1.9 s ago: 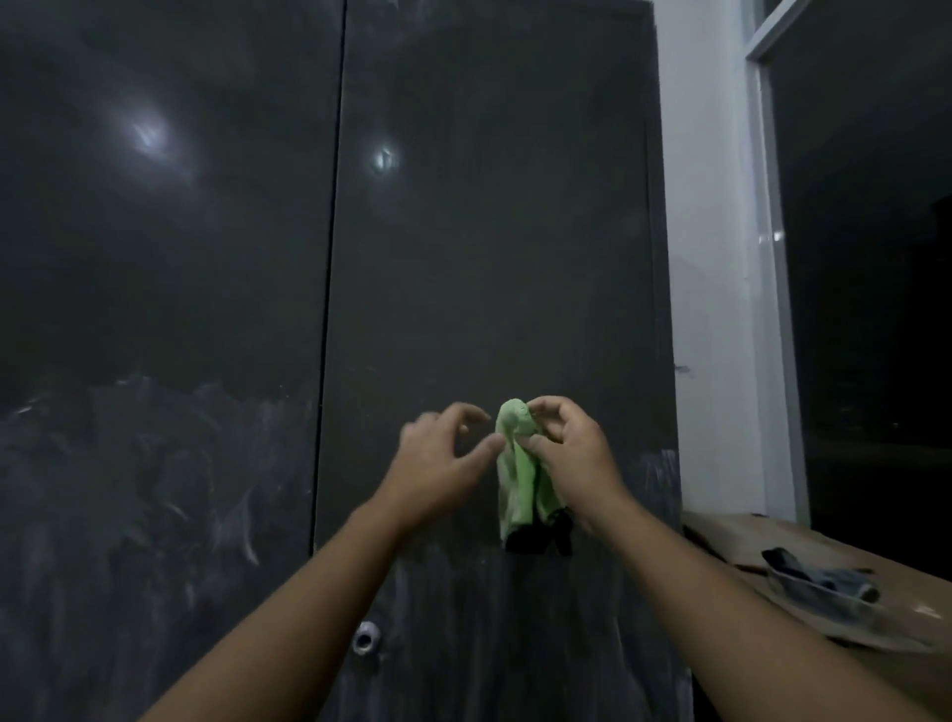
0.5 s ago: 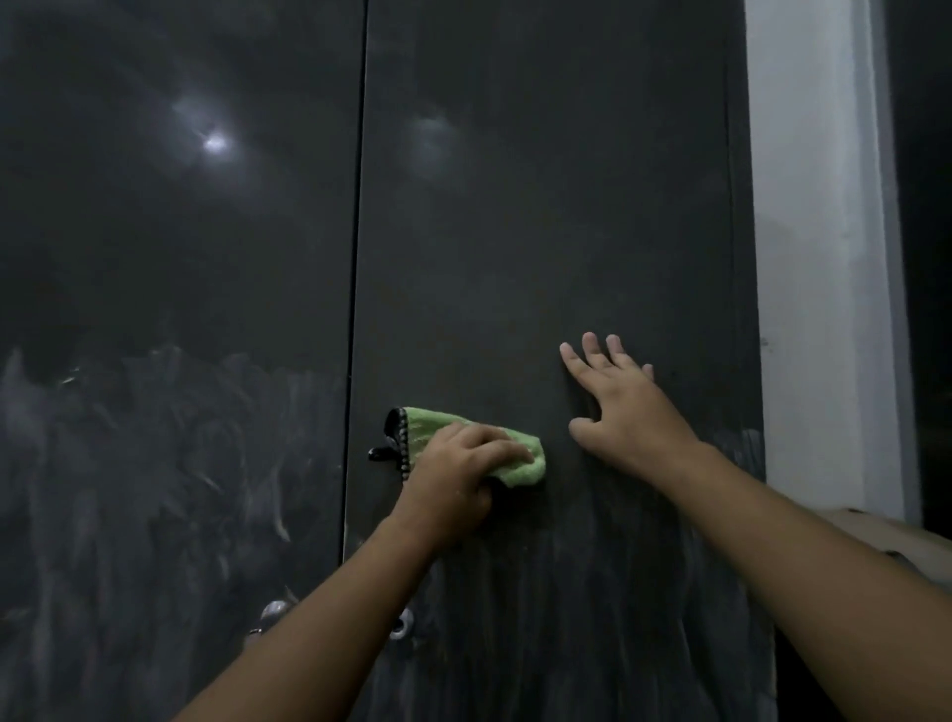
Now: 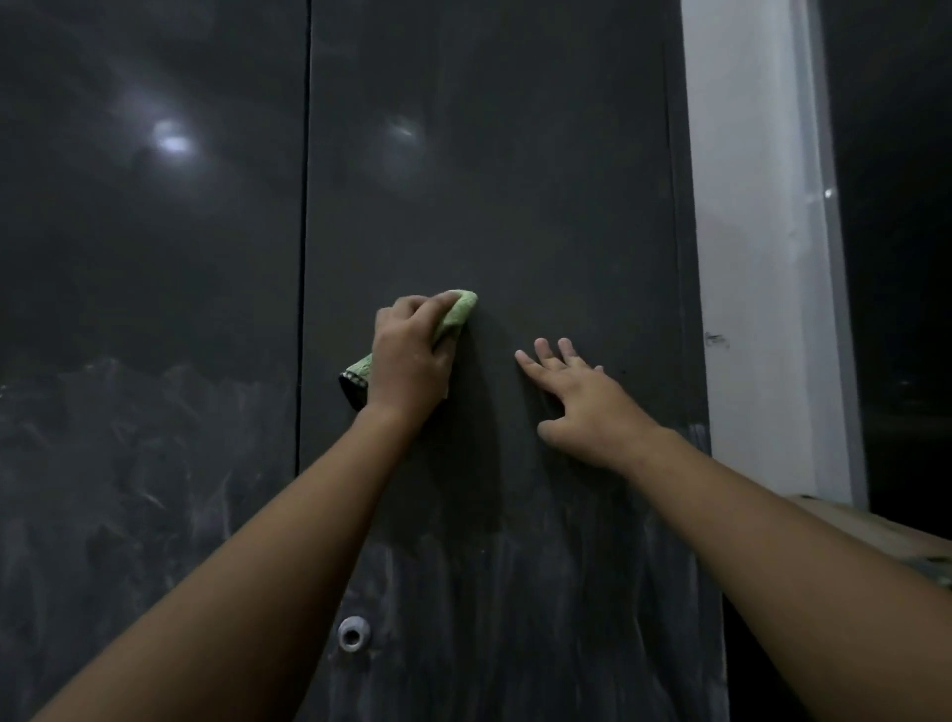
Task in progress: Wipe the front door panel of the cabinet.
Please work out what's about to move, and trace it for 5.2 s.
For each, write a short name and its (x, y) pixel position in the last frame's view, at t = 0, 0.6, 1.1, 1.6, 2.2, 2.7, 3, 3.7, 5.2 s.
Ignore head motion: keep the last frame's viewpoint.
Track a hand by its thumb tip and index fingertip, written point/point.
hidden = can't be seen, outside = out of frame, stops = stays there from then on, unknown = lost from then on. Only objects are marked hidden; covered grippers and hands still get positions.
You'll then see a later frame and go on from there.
green cleaning cloth with black trim: (424, 335) (587, 395) (643, 456) (631, 438) (620, 528) (535, 509) (514, 541) (526, 582) (448, 544)
left hand: (449, 327)/(452, 291) (625, 407)/(639, 370) (693, 490)/(715, 459) (655, 436)/(668, 403) (637, 538)/(671, 505) (548, 519)/(579, 491) (526, 549)/(563, 517) (555, 600)/(592, 557) (316, 495)/(343, 422)
right hand: (545, 428)/(515, 349) (698, 370)/(712, 340) (709, 381)/(704, 395) (710, 427)/(703, 406) (707, 482)/(703, 435) (635, 500)/(662, 422) (612, 517)/(600, 433) (619, 535)/(602, 445) (455, 572)/(420, 537)

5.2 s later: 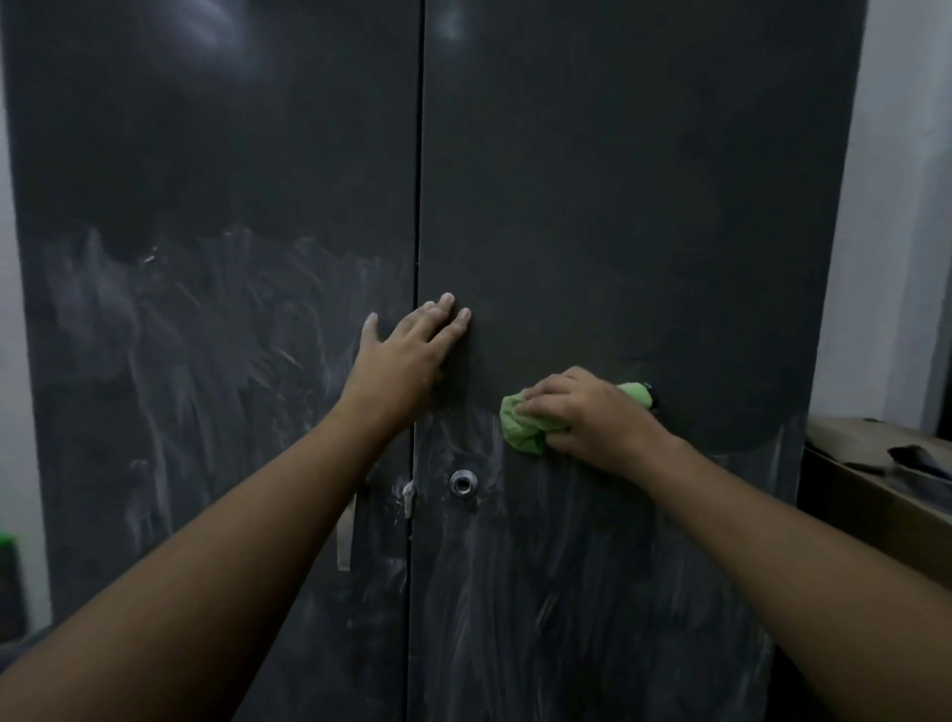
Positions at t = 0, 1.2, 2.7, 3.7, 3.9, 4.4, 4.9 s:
green cleaning cloth with black trim: (550, 417) (472, 422) (577, 495) (535, 436) (530, 421) (471, 352) (445, 406)
left hand: (434, 365)/(461, 299) (418, 366)/(454, 302) (461, 419)/(464, 325) (479, 405)/(481, 367) (452, 397)/(452, 346) (427, 419)/(442, 370) (449, 406)/(436, 368)
right hand: (555, 441)/(524, 409) (462, 458)/(443, 415) (571, 504)/(538, 481) (518, 435)/(502, 406) (540, 416)/(530, 385) (458, 351)/(446, 322) (461, 442)/(431, 380)

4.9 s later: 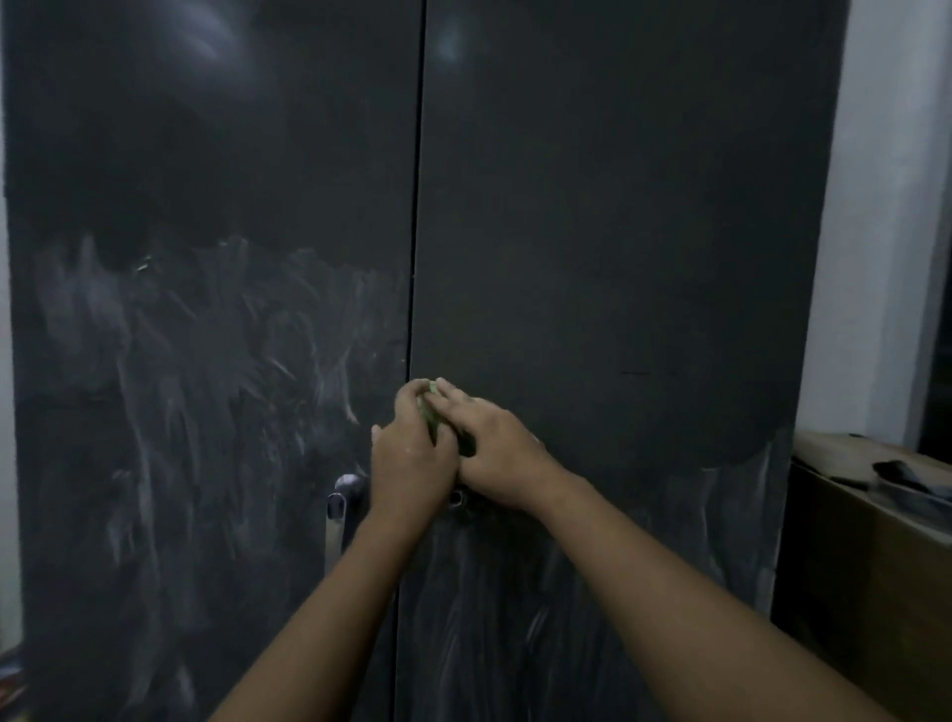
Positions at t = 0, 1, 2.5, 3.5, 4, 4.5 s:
green cleaning cloth with black trim: (439, 418) (755, 421) (702, 568) (598, 411) (675, 543) (699, 422)
left hand: (442, 418)/(430, 380) (771, 446)/(779, 405) (693, 580)/(725, 564) (581, 435)/(598, 394) (668, 559)/(685, 542) (686, 442)/(698, 415)
right hand: (454, 454)/(424, 392) (776, 548)/(761, 524) (772, 626)/(766, 582) (742, 625)/(776, 580) (733, 629)/(775, 582) (749, 640)/(775, 580)

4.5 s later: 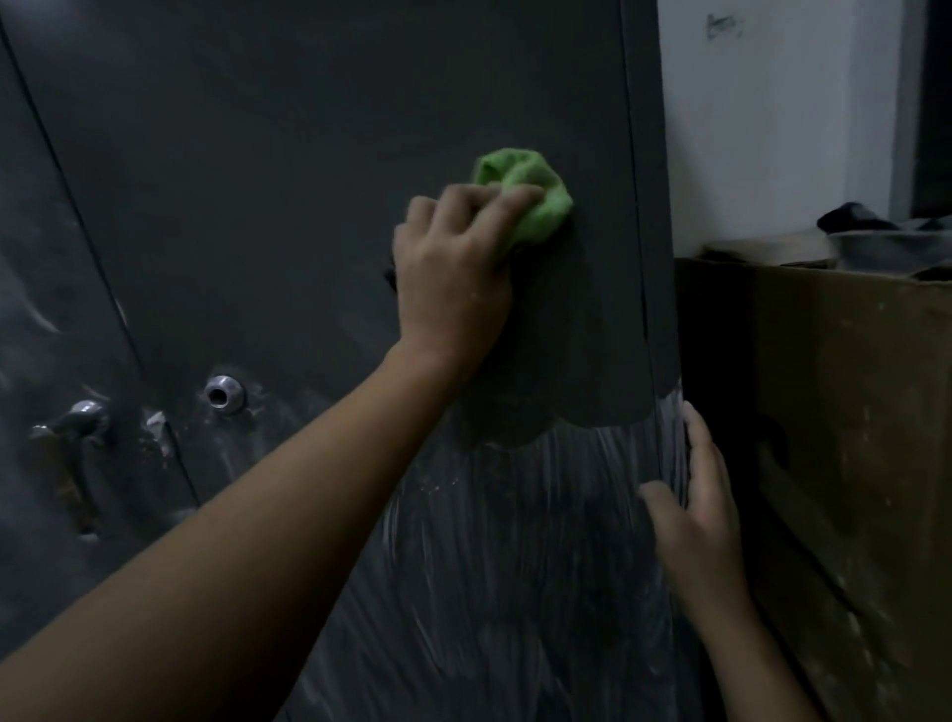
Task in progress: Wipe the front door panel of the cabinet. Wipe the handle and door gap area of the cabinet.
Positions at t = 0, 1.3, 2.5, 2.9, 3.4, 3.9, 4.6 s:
green cleaning cloth with black trim: (518, 201) (661, 470) (424, 380) (449, 231) (400, 398) (375, 417) (478, 368)
left hand: (507, 236)/(517, 190) (660, 504)/(689, 489) (259, 394)/(264, 312) (263, 411)/(273, 329) (238, 409)/(254, 307) (358, 321)/(355, 319) (454, 290)/(442, 260)
right hand: (645, 480)/(680, 398) (726, 493)/(721, 424) (421, 428)/(360, 384) (459, 262)/(419, 198) (404, 405)/(349, 382) (342, 385)/(354, 290) (441, 403)/(455, 274)

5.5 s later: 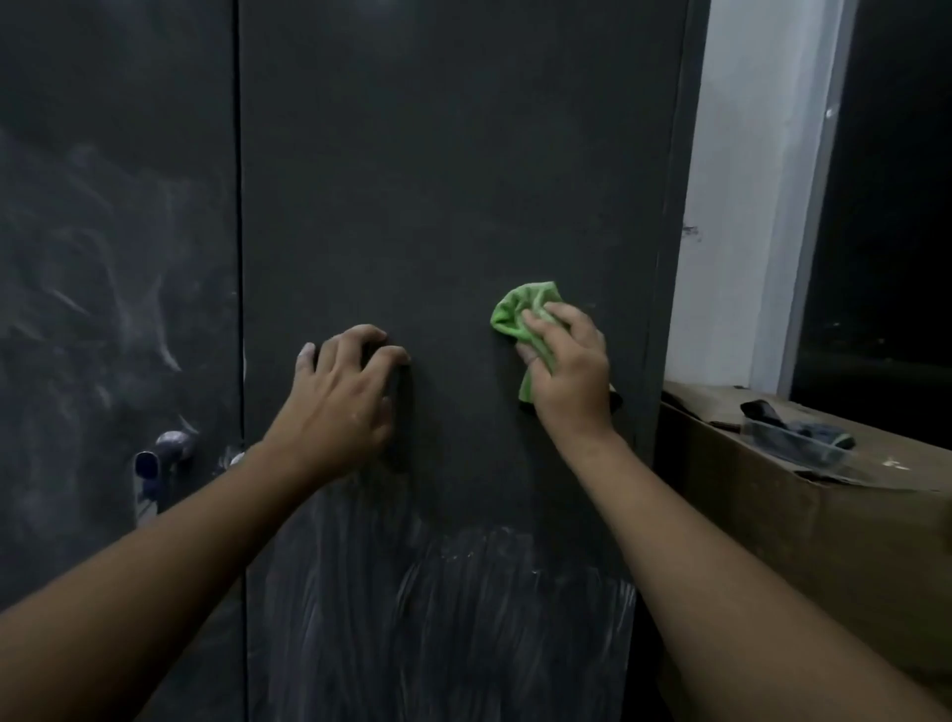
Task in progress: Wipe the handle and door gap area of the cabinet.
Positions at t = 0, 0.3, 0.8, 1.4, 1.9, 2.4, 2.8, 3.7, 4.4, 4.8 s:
green cleaning cloth with black trim: (533, 327) (474, 416) (593, 316) (595, 405) (617, 318) (495, 462) (444, 383) (322, 422) (297, 435) (271, 500)
left hand: (393, 406)/(402, 352) (383, 412)/(397, 356) (378, 420)/(402, 353) (379, 436)/(397, 365) (385, 434)/(401, 356) (346, 437)/(368, 378) (256, 445)/(247, 413) (178, 461)/(179, 442) (173, 471)/(164, 467) (167, 477)/(163, 464)
right hand: (523, 351)/(529, 318) (477, 434)/(463, 420) (617, 314)/(589, 274) (578, 429)/(567, 418) (612, 301)/(611, 272) (481, 485)/(459, 474) (437, 372)/(421, 345) (290, 434)/(261, 422) (249, 426)/(234, 423) (245, 465)/(233, 454)

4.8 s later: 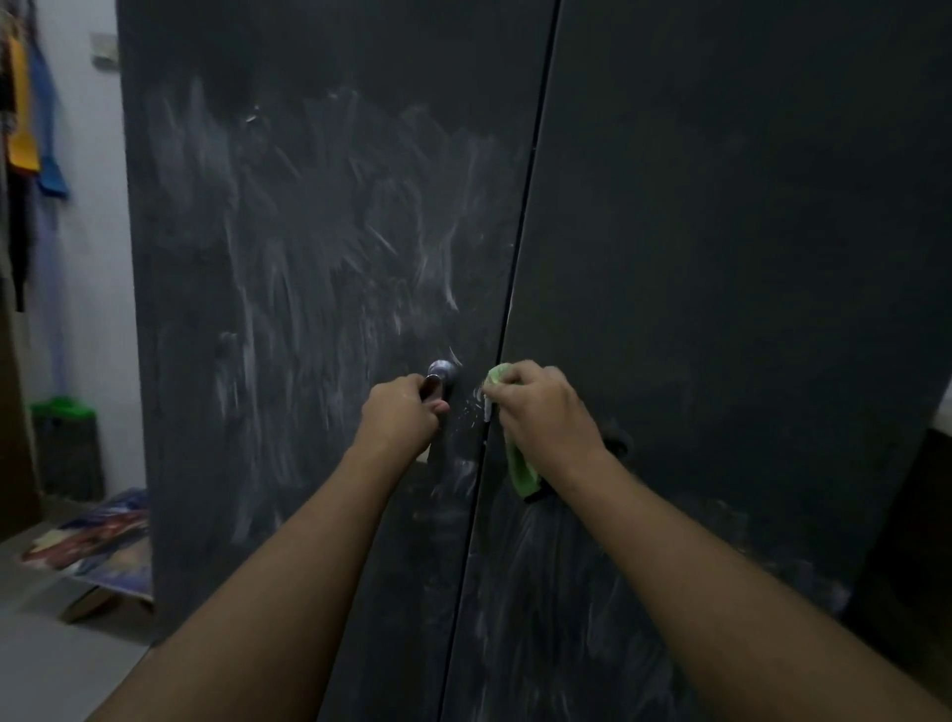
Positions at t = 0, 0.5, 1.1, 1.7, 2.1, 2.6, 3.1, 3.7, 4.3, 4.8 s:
green cleaning cloth with black trim: (521, 432) (522, 526) (573, 486) (540, 491) (531, 434) (540, 516) (582, 364) (615, 449) (546, 423) (590, 463)
left hand: (439, 397)/(429, 386) (438, 399)/(429, 387) (436, 404)/(427, 387) (434, 404)/(430, 391) (432, 406)/(427, 386) (433, 406)/(426, 392) (428, 409)/(428, 390) (432, 409)/(430, 396) (426, 413)/(429, 387) (423, 415)/(429, 393)
right hand: (503, 398)/(490, 388) (505, 511)/(494, 488) (554, 471)/(539, 456) (521, 481)/(505, 459) (529, 420)/(518, 402) (542, 479)/(516, 465) (558, 387)/(532, 392) (607, 431)/(570, 413) (557, 406)/(546, 405) (560, 484)/(557, 489)

